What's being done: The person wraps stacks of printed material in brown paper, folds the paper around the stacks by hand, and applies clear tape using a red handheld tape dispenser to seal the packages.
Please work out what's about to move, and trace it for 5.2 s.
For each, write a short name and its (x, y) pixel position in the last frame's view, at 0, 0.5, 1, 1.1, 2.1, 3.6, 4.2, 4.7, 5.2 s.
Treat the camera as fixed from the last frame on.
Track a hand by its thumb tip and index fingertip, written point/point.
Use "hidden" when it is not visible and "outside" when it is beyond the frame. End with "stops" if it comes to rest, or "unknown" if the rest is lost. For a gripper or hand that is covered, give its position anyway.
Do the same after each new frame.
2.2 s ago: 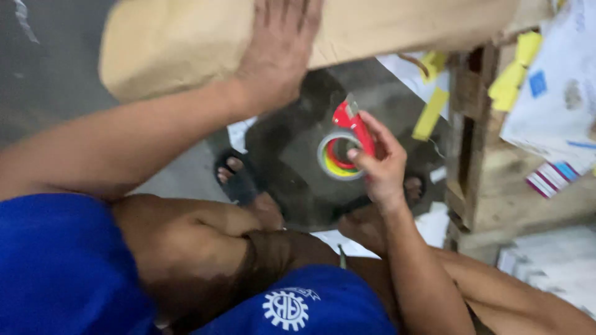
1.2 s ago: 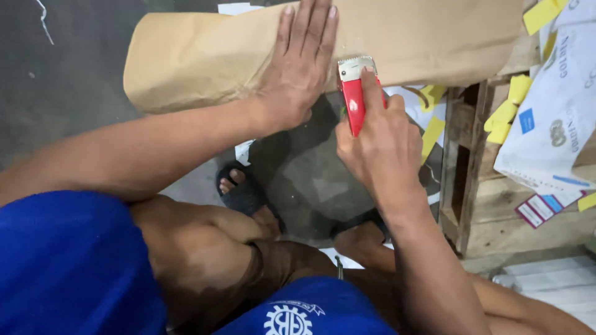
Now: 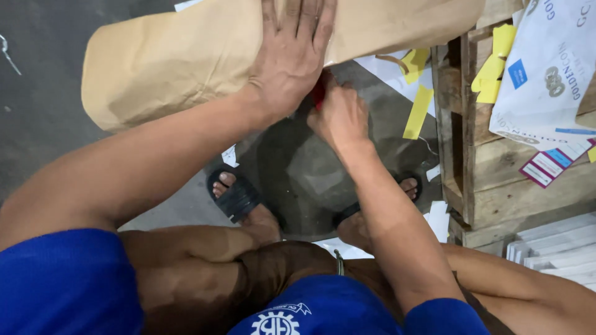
red handheld tape dispenser: (320, 91) (341, 146) (320, 185) (228, 251) (340, 176) (355, 195) stops
stack wrapped in brown paper: (275, 51) (285, 50) (304, 53) (298, 52) (290, 60) (285, 65) (285, 67) (280, 73) (274, 71)
left hand: (318, 60)/outside (314, 53)/(325, 1) (252, 99)/(243, 34) (251, 99)/(227, 30) (264, 88)/(301, 67) (279, 124)/(296, 102) (288, 124)/(300, 99) (341, 90)/(349, 29) (320, 73)/(337, 24)
right hand: (316, 108)/(326, 77) (328, 135)/(332, 115) (338, 153)/(327, 123) (311, 152)/(306, 106) (317, 166)/(338, 136) (333, 91)/(330, 90) (329, 83)/(328, 82) (327, 81)/(340, 84) (325, 80)/(332, 89)

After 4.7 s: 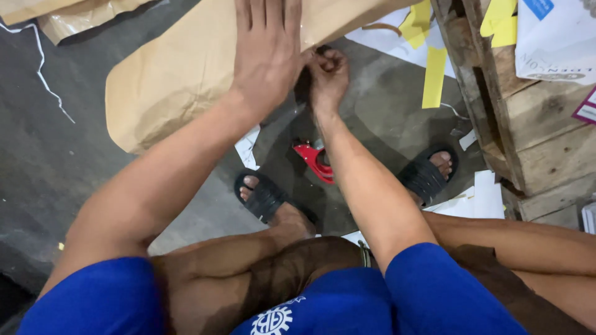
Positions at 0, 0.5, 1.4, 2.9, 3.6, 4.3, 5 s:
red handheld tape dispenser: (315, 159) (315, 159) (315, 159) (319, 134) (425, 61) (321, 103) (357, 95)
stack wrapped in brown paper: (251, 58) (245, 57) (266, 34) (205, 57) (245, 51) (267, 71) (267, 71)
left hand: (311, 58)/outside (289, 46)/outside unknown
right hand: (311, 55)/(325, 54) (308, 54)/(318, 62) (341, 30)/(315, 5) (323, 162)/(317, 145) (423, 64)/(408, 39) (362, 116)/(349, 107) (385, 108)/(395, 89)

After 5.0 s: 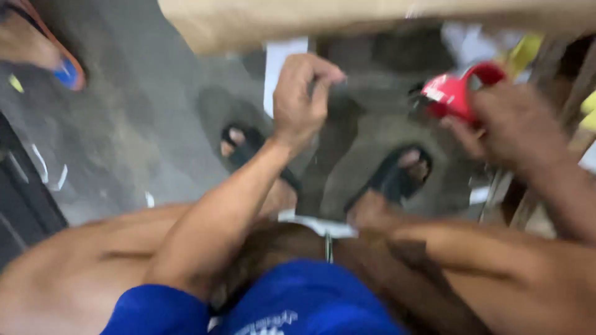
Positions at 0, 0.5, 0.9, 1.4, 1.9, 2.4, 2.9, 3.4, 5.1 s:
red handheld tape dispenser: (461, 93) (541, 84) (541, 58) (552, 56) (552, 57) (550, 58) (568, 50) (552, 51) (521, 79)
stack wrapped in brown paper: (372, 14) (372, 14) (372, 14) (372, 14) (372, 14) (372, 14) (307, 23) (301, 31) hidden
left hand: (335, 74)/(336, 74) (260, 52)/(254, 55) (263, 35)/(257, 38) (265, 29)/(260, 31) (257, 33)/(256, 37) (270, 35)/(266, 39) (279, 46)/(257, 57) (325, 48)/(348, 26) unknown
right hand: (450, 120)/(474, 107) (522, 115)/(529, 98) (522, 98)/(530, 84) (522, 103)/(539, 110) (525, 106)/(541, 113) (525, 102)/(545, 106) (536, 78)/(553, 74) (541, 77)/(561, 61) (491, 79)/(472, 67)

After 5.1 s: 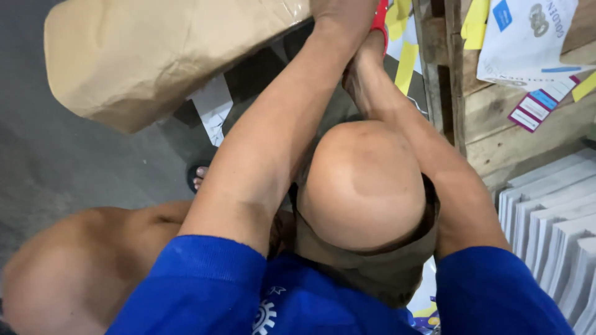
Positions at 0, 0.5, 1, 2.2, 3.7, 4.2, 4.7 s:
red handheld tape dispenser: (381, 20) (376, 26) (366, 63) (350, 89) stops
stack wrapped in brown paper: hidden hidden (197, 25) outside stops
right hand: (360, 30)/(343, 25) (351, 27)/(338, 26) (357, 78)/(373, 69) unknown

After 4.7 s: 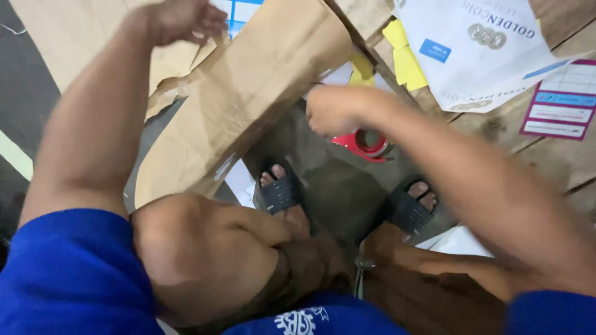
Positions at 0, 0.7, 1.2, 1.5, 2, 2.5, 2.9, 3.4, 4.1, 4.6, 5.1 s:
stack wrapped in brown paper: (244, 104) (237, 97) (258, 74) (269, 58) (243, 77) (258, 69) (246, 78) (253, 68) (257, 64) (260, 66) (257, 71)
left hand: outside/(244, 23) (245, 35)/(266, 58) (223, 38)/(242, 60) (228, 3)/(255, 30) (239, 25)/(254, 63) (251, 10)/(271, 52) (255, 37)/(254, 76) (262, 59)/(268, 64) (253, 34)/(260, 66) (244, 41)/(252, 68) (242, 62)/(256, 69)
right hand: (317, 120)/(323, 123) (245, 126)/(270, 107) (257, 141)/(272, 114) (255, 145)/(283, 121) (245, 142)/(254, 114) (263, 119)/(260, 107) (259, 120)/(260, 105) (274, 131)/(275, 116) (276, 110)/(274, 97) (264, 91)/(265, 78) (276, 112)/(270, 103)

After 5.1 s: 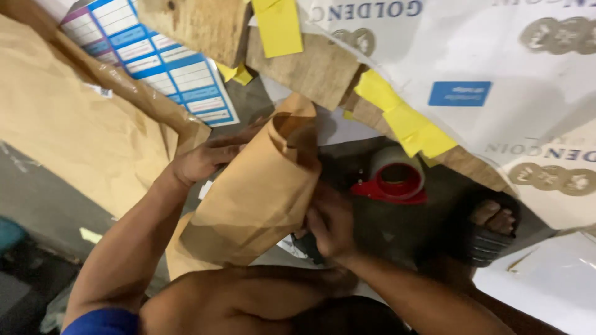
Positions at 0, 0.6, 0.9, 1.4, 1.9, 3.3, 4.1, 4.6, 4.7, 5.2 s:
stack wrapped in brown paper: (250, 194) (246, 190) (244, 187) (248, 184) (239, 199) (239, 205) (239, 202) (238, 204) (238, 205) (230, 228)
left hand: (241, 149)/(265, 136) (244, 159)/(262, 136) (238, 161)/(252, 142) (239, 149)/(255, 131) (244, 163)/(260, 142) (244, 208)/(263, 176) (248, 209)/(275, 172) (242, 219)/(266, 174) (245, 221)/(270, 176) (248, 236)/(272, 201)
right hand: (302, 205)/(292, 189) (289, 171)/(284, 157) (286, 164)/(287, 160) (326, 212)/(333, 183) (269, 225)/(261, 200) (295, 133)/(268, 109) (334, 129)/(295, 94) (312, 100)/(293, 96) (310, 93)/(294, 87) (282, 139)/(287, 100)

